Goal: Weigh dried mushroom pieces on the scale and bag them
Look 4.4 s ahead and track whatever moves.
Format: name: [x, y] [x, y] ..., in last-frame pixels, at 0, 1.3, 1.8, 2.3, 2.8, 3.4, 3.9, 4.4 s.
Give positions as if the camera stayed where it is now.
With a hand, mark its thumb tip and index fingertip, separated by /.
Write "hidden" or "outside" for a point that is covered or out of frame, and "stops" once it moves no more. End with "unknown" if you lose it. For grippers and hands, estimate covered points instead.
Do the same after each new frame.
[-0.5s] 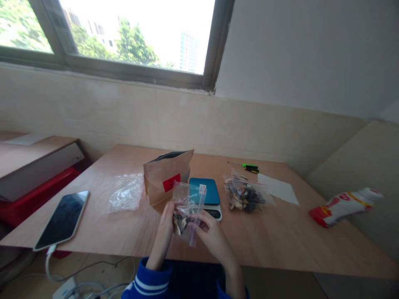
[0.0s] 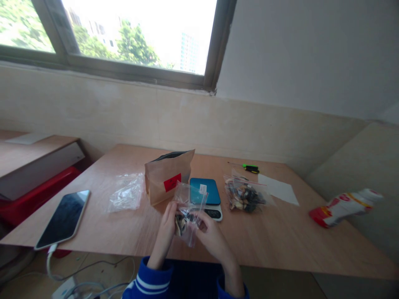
small clear zip bag with red seal: [189, 213] [178, 209] [177, 208] [179, 207] [186, 212] [185, 210] [164, 223] [118, 196]
dried mushroom piece: [189, 220] [177, 144] [173, 154] hidden hidden hidden hidden hidden
dried mushroom piece: hidden [176, 222] [174, 221] [175, 220] [178, 223] [179, 216] [202, 192] [175, 149]
left hand: [177, 204]/[179, 204] [168, 204]/[174, 205] [167, 203]/[174, 204] [164, 204]/[175, 201] [170, 202]/[176, 199] [169, 202]/[174, 200] [150, 205]/[153, 207] [100, 192]/[108, 193]
right hand: [188, 222]/[184, 214] [175, 146]/[175, 142] [178, 154]/[173, 153] [200, 187]/[198, 189] [177, 219]/[176, 210] [177, 220]/[178, 213] [202, 196]/[202, 189] [178, 150]/[170, 145]

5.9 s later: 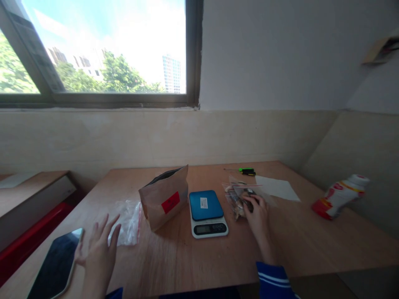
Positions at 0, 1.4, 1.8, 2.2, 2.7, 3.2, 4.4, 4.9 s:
small clear zip bag with red seal: [251, 199] [191, 257] [185, 258] [181, 266] [189, 256] [193, 251] [216, 244] [217, 239]
left hand: [113, 226]/[114, 215] [191, 235]/[189, 247] [190, 239]/[189, 252] [188, 238]/[181, 258] [195, 237]/[187, 257] [198, 239]/[193, 254] [199, 260]/[190, 275] [193, 233]/[204, 228]
right hand: [246, 202]/[243, 198] [192, 257]/[191, 243] [192, 249]/[184, 247] [186, 260]/[185, 247] [195, 255]/[194, 256] [201, 250]/[196, 256] [232, 225]/[231, 225] [234, 220]/[233, 219]

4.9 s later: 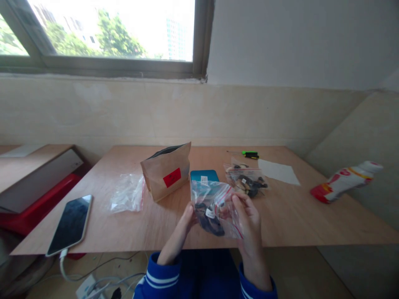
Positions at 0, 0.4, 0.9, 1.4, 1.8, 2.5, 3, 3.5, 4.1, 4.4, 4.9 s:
small clear zip bag with red seal: [215, 209] [205, 206] [200, 205] [199, 205] [197, 205] [187, 199] [188, 201] [187, 202] [182, 197] [187, 201] [188, 204]
dried mushroom piece: hidden hidden hidden hidden [199, 214] [206, 162] [169, 146] [169, 148] hidden hidden hidden
left hand: [192, 205]/[203, 202] [187, 198]/[194, 197] [184, 199]/[192, 201] [183, 199]/[190, 199] [181, 197]/[187, 198] [173, 196]/[182, 197] [174, 193]/[179, 198] [173, 195]/[177, 196] [168, 194]/[177, 195] [173, 198]/[181, 194] [173, 196]/[181, 198]
right hand: [233, 195]/[232, 195] [223, 199]/[226, 194] [206, 210]/[206, 205] [198, 219]/[196, 210] [200, 218]/[198, 213] [213, 165]/[212, 158] [173, 143]/[168, 139] [172, 146]/[164, 143] [202, 183]/[196, 186] [183, 209]/[179, 195] [188, 208]/[193, 201]

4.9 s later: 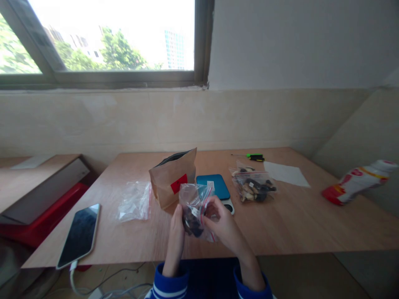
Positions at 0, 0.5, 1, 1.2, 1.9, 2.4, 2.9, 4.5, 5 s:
small clear zip bag with red seal: [197, 211] [185, 206] [179, 208] [180, 206] [195, 209] [190, 207] [177, 202] [180, 197] [188, 209]
dried mushroom piece: [201, 213] [214, 183] [178, 156] hidden hidden hidden hidden hidden hidden
dried mushroom piece: hidden hidden hidden hidden hidden [200, 207] [198, 155] hidden hidden
dark dried mushroom pieces: hidden hidden hidden hidden hidden hidden [176, 223] [183, 214] [181, 221]
left hand: [182, 203]/[189, 205] [170, 202]/[180, 206] [164, 203]/[170, 205] [164, 203]/[173, 205] [178, 205]/[185, 207] [175, 203]/[184, 206] [157, 207]/[171, 204] [166, 205]/[175, 195] [172, 205]/[176, 203]
right hand: [197, 215]/[201, 207] [216, 180]/[213, 174] [180, 152]/[175, 151] [199, 165]/[192, 161] [189, 222]/[186, 208] [197, 207]/[201, 202] [201, 154]/[203, 149] [192, 200]/[189, 201] [184, 230]/[177, 225]

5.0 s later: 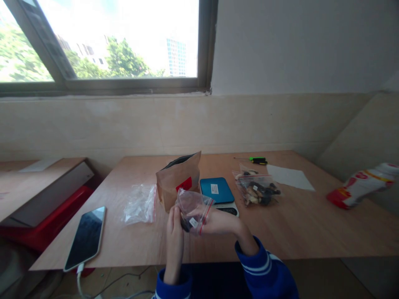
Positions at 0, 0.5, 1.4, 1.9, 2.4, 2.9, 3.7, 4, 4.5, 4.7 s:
small clear zip bag with red seal: [194, 212] [195, 215] [171, 211] [171, 210] [171, 209] [168, 210] [138, 200] [143, 204] stops
dark dried mushroom pieces: [186, 223] [186, 196] [185, 154] [180, 156] [178, 158] hidden hidden hidden hidden hidden
left hand: [178, 207]/[181, 205] [178, 208]/[184, 209] [155, 209]/[164, 207] [155, 209]/[165, 209] [156, 208]/[165, 208] [153, 209]/[163, 209] [125, 191]/[117, 196] [143, 200]/[141, 197] [133, 203]/[133, 197] [149, 216]/[155, 214]

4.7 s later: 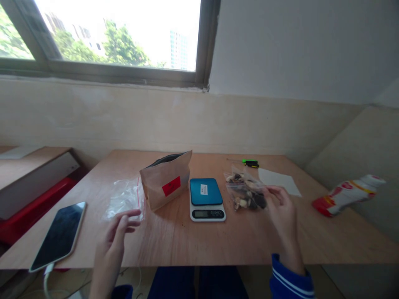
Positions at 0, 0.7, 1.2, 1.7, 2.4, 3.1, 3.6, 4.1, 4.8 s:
small clear zip bag with red seal: [251, 193] [222, 242] [220, 240] [227, 247] [211, 237] [213, 240] [235, 237] [212, 224] [196, 221]
left hand: [128, 217]/[137, 214] [210, 233]/[202, 236] [209, 215]/[208, 225] [217, 220]/[211, 234] [204, 221]/[200, 236] [208, 233]/[202, 250] [197, 220]/[203, 221] [199, 218]/[198, 209] [186, 214]/[187, 208]
right hand: [263, 189]/[262, 191] [233, 206]/[231, 202] [207, 233]/[208, 222] [213, 234]/[212, 232] [205, 231]/[199, 236] [217, 221]/[218, 230] [246, 210]/[243, 214] [219, 217]/[221, 211] [211, 219]/[212, 212]

